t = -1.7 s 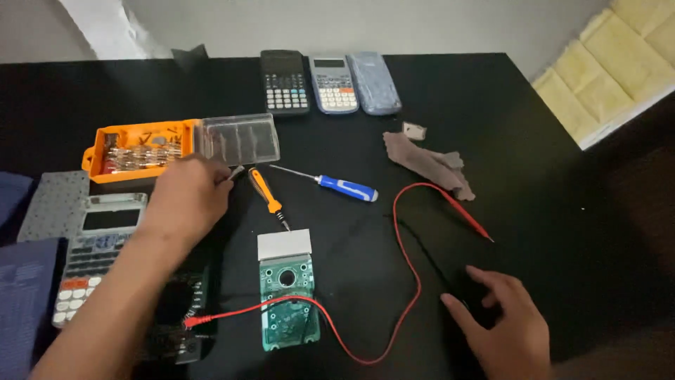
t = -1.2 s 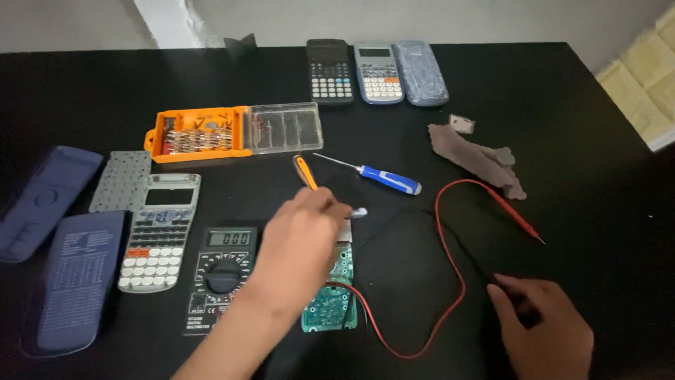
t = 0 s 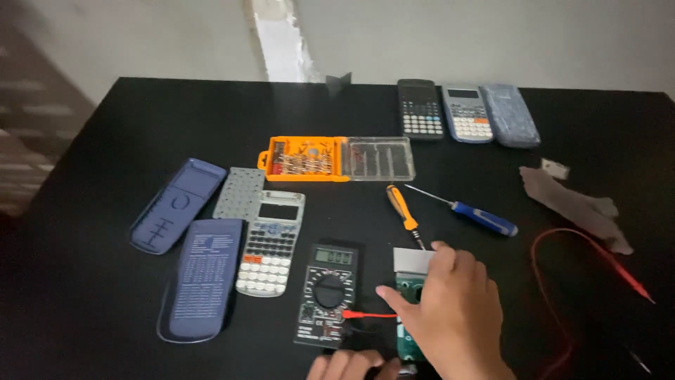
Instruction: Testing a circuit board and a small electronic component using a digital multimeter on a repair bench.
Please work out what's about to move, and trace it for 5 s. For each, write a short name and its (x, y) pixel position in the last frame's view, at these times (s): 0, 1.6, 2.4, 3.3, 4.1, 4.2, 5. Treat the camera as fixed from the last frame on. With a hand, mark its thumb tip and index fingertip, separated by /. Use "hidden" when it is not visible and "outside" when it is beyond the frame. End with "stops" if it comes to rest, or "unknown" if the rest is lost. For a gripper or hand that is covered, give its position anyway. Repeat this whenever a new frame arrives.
small cylindrical battery: (404, 370) hidden hidden (397, 325) (413, 259) (418, 259) (419, 259)
green circuit board with display: (413, 299) (345, 210) (352, 206) stops
black digital multimeter: (327, 294) (327, 294) (327, 294) (325, 264) (321, 265) (327, 265) (334, 263)
right hand: (383, 291)/(440, 253) (339, 238)/(321, 187) (423, 232)/(429, 199) (421, 228)/(430, 219) (640, 345)/outside (625, 348)/(665, 309) outside/(599, 372)

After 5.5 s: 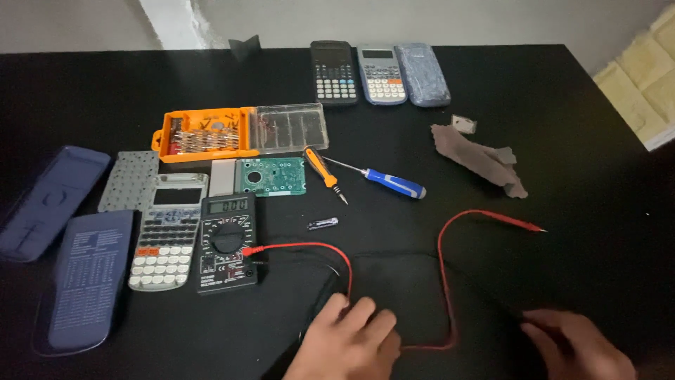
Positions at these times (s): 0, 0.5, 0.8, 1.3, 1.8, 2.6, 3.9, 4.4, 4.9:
small cylindrical battery: (323, 224) (323, 224) (323, 224) (328, 225) (332, 227) (333, 210) stops
red test probe with lead: (516, 222) (516, 222) (516, 222) (516, 222) (516, 222) hidden hidden hidden outside
black test probe with lead: (543, 330) hidden hidden hidden hidden (606, 324) (378, 199) (393, 215) (360, 213)
left hand: (394, 328)/(381, 348) (425, 306)/(416, 317) (353, 323)/(335, 343) (317, 229)/(331, 238) (319, 227)/(314, 232) (549, 215)/(507, 183) unknown
right hand: (527, 326)/(524, 310) (562, 345)/(545, 330) (439, 358)/(426, 350) (422, 360)/(391, 338) (496, 301)/(466, 288) (579, 285)/(611, 296) (355, 239)/(344, 212) (382, 231)/(370, 208) (345, 229)/(338, 204)

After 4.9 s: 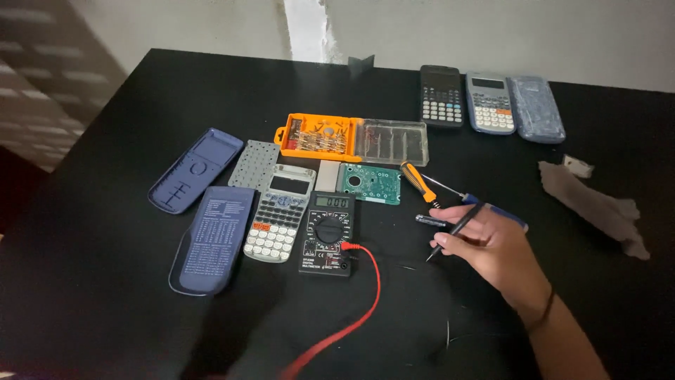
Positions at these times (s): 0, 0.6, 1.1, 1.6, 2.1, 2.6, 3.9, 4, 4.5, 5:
small cylindrical battery: (430, 221) (426, 231) (426, 236) (439, 248) (460, 266) (447, 261) (423, 233) (422, 234) (421, 225) (420, 224)
red test probe with lead: (304, 359) (424, 260) (410, 256) (404, 266) (440, 304) (416, 279) (395, 257) (394, 258) (383, 254) (382, 251)
black test probe with lead: (457, 229) (467, 224) (464, 228) (480, 243) (503, 261) (487, 253) (458, 229) (458, 230) (501, 210) (475, 227)
left hand: (219, 329)/(237, 318) (433, 247)/(435, 230) (420, 265)/(416, 245) (416, 277)/(416, 271) (455, 309)/(452, 331) (433, 295)/(432, 293) (404, 257)/(404, 236) (403, 257)/(404, 237) (395, 252)/(396, 242) (394, 248)/(394, 240)
right hand: (438, 241)/(434, 216) (443, 246)/(445, 223) (441, 246)/(439, 231) (459, 256)/(452, 237) (480, 275)/(467, 256) (467, 268)/(457, 247) (455, 217)/(457, 199) (456, 212)/(459, 195) (487, 212)/(491, 197) (433, 225)/(437, 223)

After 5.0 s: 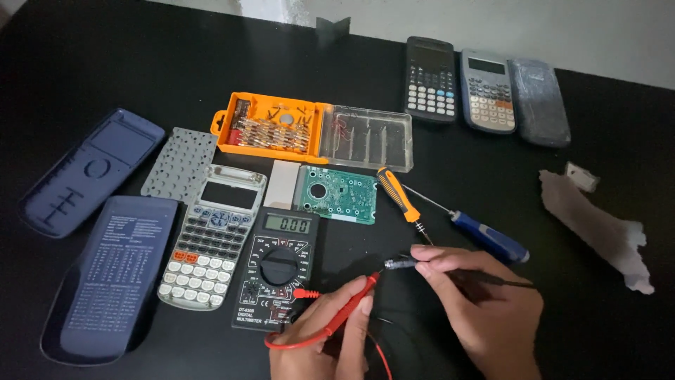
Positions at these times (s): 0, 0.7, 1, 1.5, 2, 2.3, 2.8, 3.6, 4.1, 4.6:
small cylindrical battery: (402, 264) (402, 278) (404, 278) (402, 276) (402, 275) (409, 273) stops
red test probe with lead: (351, 304) (351, 310) (354, 312) (356, 311) (358, 310) (356, 310) (355, 310) (360, 312) (361, 311) (365, 305)
black test probe with lead: (474, 275) (460, 289) (461, 288) (457, 290) (459, 290) (499, 255) (493, 263) (490, 263) (490, 261) (495, 257)
right hand: (419, 266)/(425, 265) (405, 280)/(414, 291) (408, 277)/(413, 285) (406, 275)/(410, 288) (408, 275)/(415, 289) (453, 257)/(464, 245) (453, 271)/(460, 256) (444, 264)/(453, 252) (453, 267)/(462, 254) (441, 255)/(447, 244)

